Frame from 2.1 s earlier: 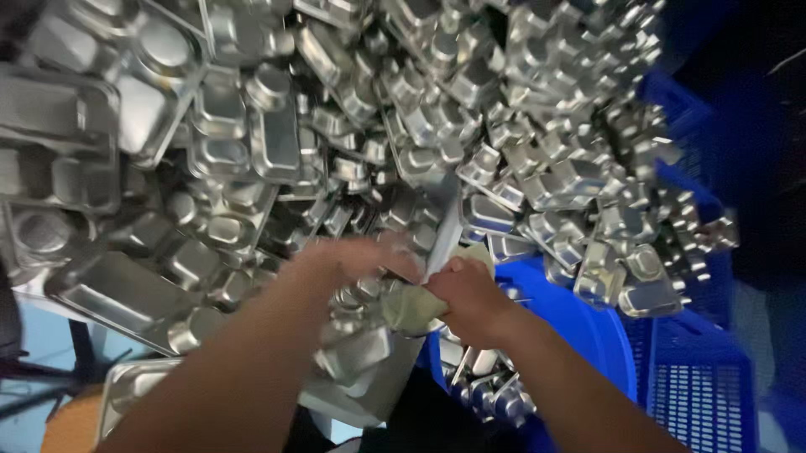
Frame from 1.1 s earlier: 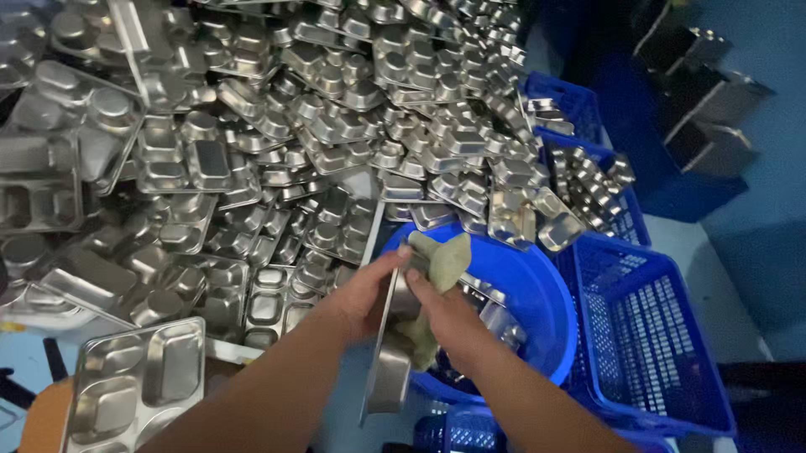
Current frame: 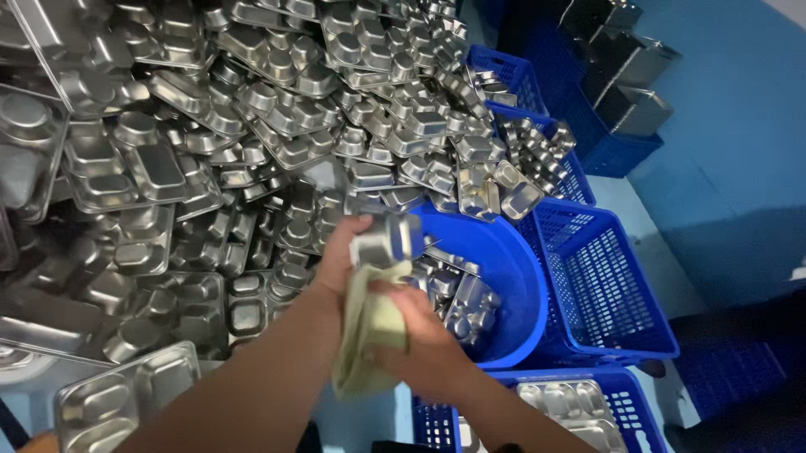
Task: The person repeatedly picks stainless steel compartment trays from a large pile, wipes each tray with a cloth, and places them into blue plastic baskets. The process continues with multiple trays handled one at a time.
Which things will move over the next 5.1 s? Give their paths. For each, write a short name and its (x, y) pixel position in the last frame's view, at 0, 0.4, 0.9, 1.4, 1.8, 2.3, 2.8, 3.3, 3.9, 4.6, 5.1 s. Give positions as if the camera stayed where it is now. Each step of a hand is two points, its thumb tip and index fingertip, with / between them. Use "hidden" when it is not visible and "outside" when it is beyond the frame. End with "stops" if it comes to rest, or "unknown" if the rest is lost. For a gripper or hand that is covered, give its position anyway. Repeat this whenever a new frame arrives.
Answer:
pale green cloth: (371, 327) (418, 274) (449, 303) (487, 237) (498, 281) (498, 217) (518, 249) (549, 230) (532, 260) (529, 293) (421, 330)
steel compartment tray: (384, 271) (372, 263) (424, 251) (451, 249) (466, 254) (454, 262) (460, 270) (483, 285) (471, 276) (444, 283) (416, 260)
left hand: (367, 221)/(392, 227) (339, 199)/(372, 206) (378, 197)/(413, 198) (393, 186)/(412, 193) (417, 198)/(458, 210) (441, 214)/(466, 217) (458, 235)/(483, 237) (511, 273)/(528, 231) (496, 237)/(508, 228) (419, 228)/(447, 229) (452, 314)/(479, 247)
right hand: (376, 356)/(377, 285) (425, 305)/(422, 267) (452, 286)/(450, 278) (484, 244)/(478, 232) (496, 251)/(491, 245) (529, 195)/(488, 197) (529, 217)/(503, 215) (531, 223)/(502, 225) (530, 248)/(509, 240) (547, 263)/(525, 253) (497, 268)/(453, 262)

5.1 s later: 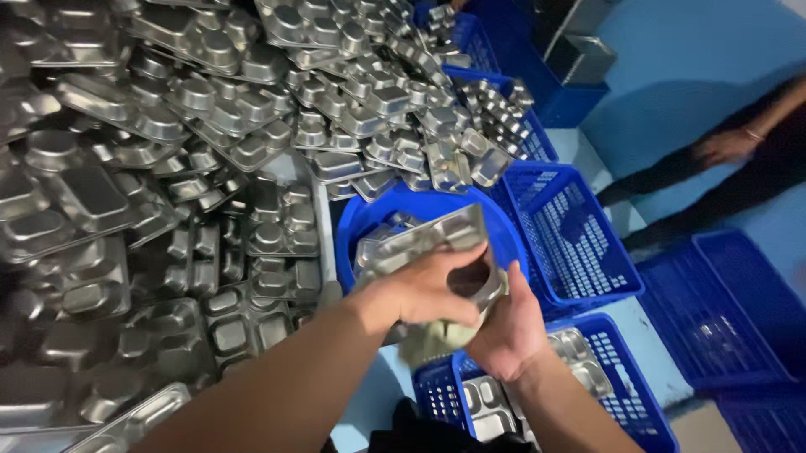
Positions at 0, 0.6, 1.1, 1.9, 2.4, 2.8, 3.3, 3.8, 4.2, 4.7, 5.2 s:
pale green cloth: (438, 340) (532, 403) outside (555, 387) (407, 370) (341, 429) (372, 439) (362, 413) (340, 314) (319, 302) (272, 347)
steel compartment tray: (426, 271) (478, 332) (491, 423) (489, 416) stops
steel compartment tray: (63, 371) (63, 371) (63, 371) (63, 371) (63, 371) (63, 371) (63, 371) (63, 371) (63, 371) (63, 371) (39, 415)
left hand: (471, 321)/(485, 243) (443, 316)/(445, 328) (500, 373)/(499, 375) (471, 339)/(453, 340) (337, 369)/(316, 372) outside outside outside (307, 358)/(295, 365) (188, 373)/(183, 397) (105, 451)/outside
right hand: (507, 263)/(459, 263) (557, 353)/(540, 354) outside (564, 360)/(553, 364) (400, 326)/(390, 343) (313, 397)/(312, 413) (332, 436)/outside (330, 381)/(333, 399) (344, 292)/(329, 304) (313, 281)/(310, 292) (272, 323)/(270, 335)

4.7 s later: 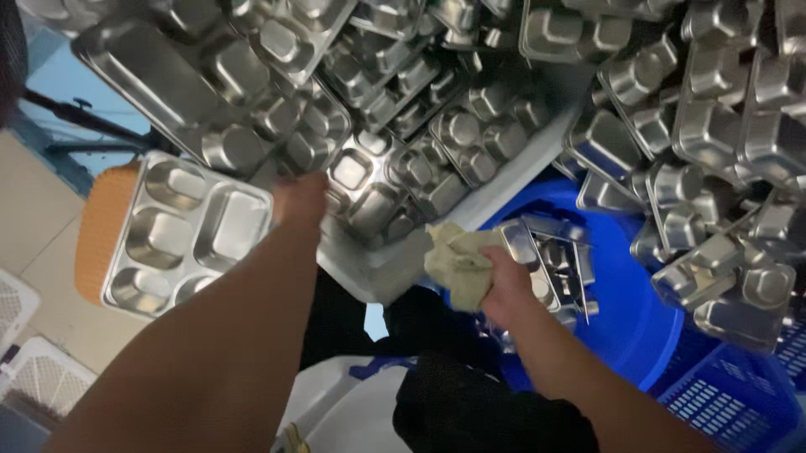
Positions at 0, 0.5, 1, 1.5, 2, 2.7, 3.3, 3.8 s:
pale green cloth: (462, 264) (389, 241) (388, 212) (357, 339) outside outside outside outside
steel compartment tray: (201, 86) (217, 83) (285, 113) (344, 260) outside outside outside outside
left hand: (320, 177)/(300, 181) (229, 139)/(218, 132) (283, 72)/(276, 62) (424, 326)/(440, 220) outside/(410, 380) outside outside outside
right hand: (483, 246)/(468, 243) (412, 228)/(399, 228) (397, 204)/(377, 207) (451, 227)/(400, 226) outside/(394, 439) outside outside outside

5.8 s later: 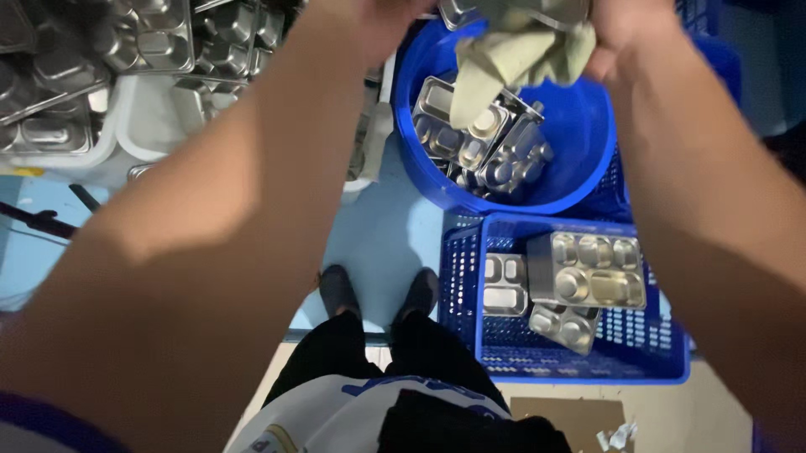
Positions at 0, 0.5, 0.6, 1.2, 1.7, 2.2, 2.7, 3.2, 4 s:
pale green cloth: (516, 63) (528, 87) (530, 91) (541, 114) (504, 199) (483, 300) (530, 321) (520, 258) (367, 110)
steel compartment tray: (529, 13) (515, 40) (513, 45) (496, 79) (513, 161) (563, 199) (626, 265) (660, 297) (660, 297)

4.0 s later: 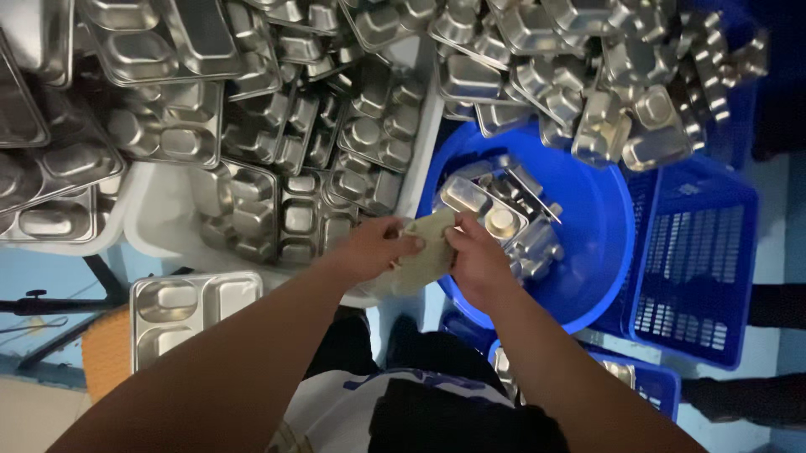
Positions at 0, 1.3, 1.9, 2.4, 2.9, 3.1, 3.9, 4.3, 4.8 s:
pale green cloth: (424, 252) (429, 213) (462, 106) (336, 12) (498, 14) (584, 181) (657, 392) (546, 360) (610, 299)
steel compartment tray: (382, 122) (366, 129) (375, 115) (356, 140) (459, 198) (458, 182) (519, 284) (462, 240) (524, 301)
left hand: (417, 245)/(410, 238) (337, 151)/(336, 154) (371, 94)/(369, 98) outside (586, 86)/outside (569, 28)/(521, 35) (567, 277)/(631, 247) (362, 256)/(471, 182) (441, 333)/(564, 281)
right hand: (446, 228)/(437, 222) (444, 224)/(435, 224) (452, 101)/(474, 87) (333, 88)/outside (518, 113)/outside (593, 292)/(622, 97) (588, 416)/(639, 368) (582, 347)/(593, 277) (659, 264)/(679, 222)

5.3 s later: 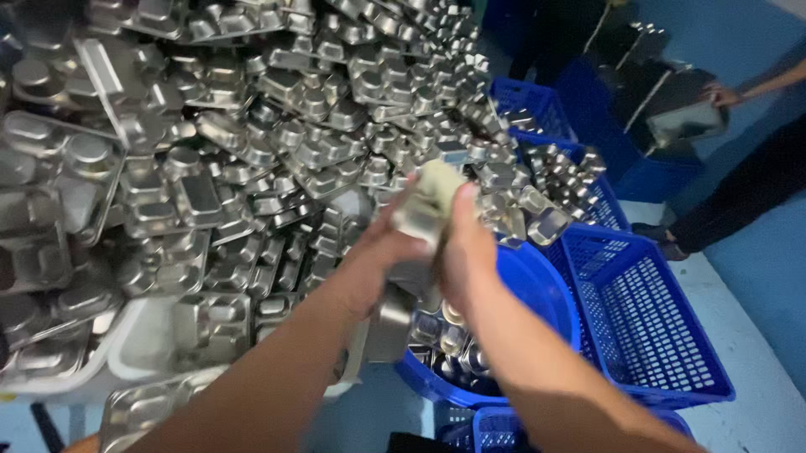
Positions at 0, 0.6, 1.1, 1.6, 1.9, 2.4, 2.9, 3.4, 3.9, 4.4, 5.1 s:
pale green cloth: (437, 201) (442, 266) (471, 270) (480, 293) (414, 187) (462, 180) (481, 180) (454, 219) (412, 248) (572, 252) outside
steel compartment tray: (409, 271) (394, 198) (405, 223) (403, 195) (447, 242) (434, 240) (430, 249) (400, 216) (407, 202) (435, 182) outside
left hand: (418, 246)/(419, 183) (460, 254)/(445, 171) (421, 305)/(449, 274) (357, 182)/(353, 167) (371, 170)/(405, 175) (365, 175)/(400, 177) (346, 185)/(377, 188) (331, 169)/(362, 168) (348, 151)/(367, 147) (369, 162)/(394, 162) (516, 425)/(513, 425)
right hand: (477, 190)/(440, 185) (474, 205)/(421, 212) (463, 241)/(448, 240) (457, 232)/(483, 229) (375, 279)/(393, 222) (418, 241)/(430, 187) (477, 188)/(493, 157) (446, 238)/(453, 217) (389, 278)/(377, 258) (603, 237)/(575, 224) outside

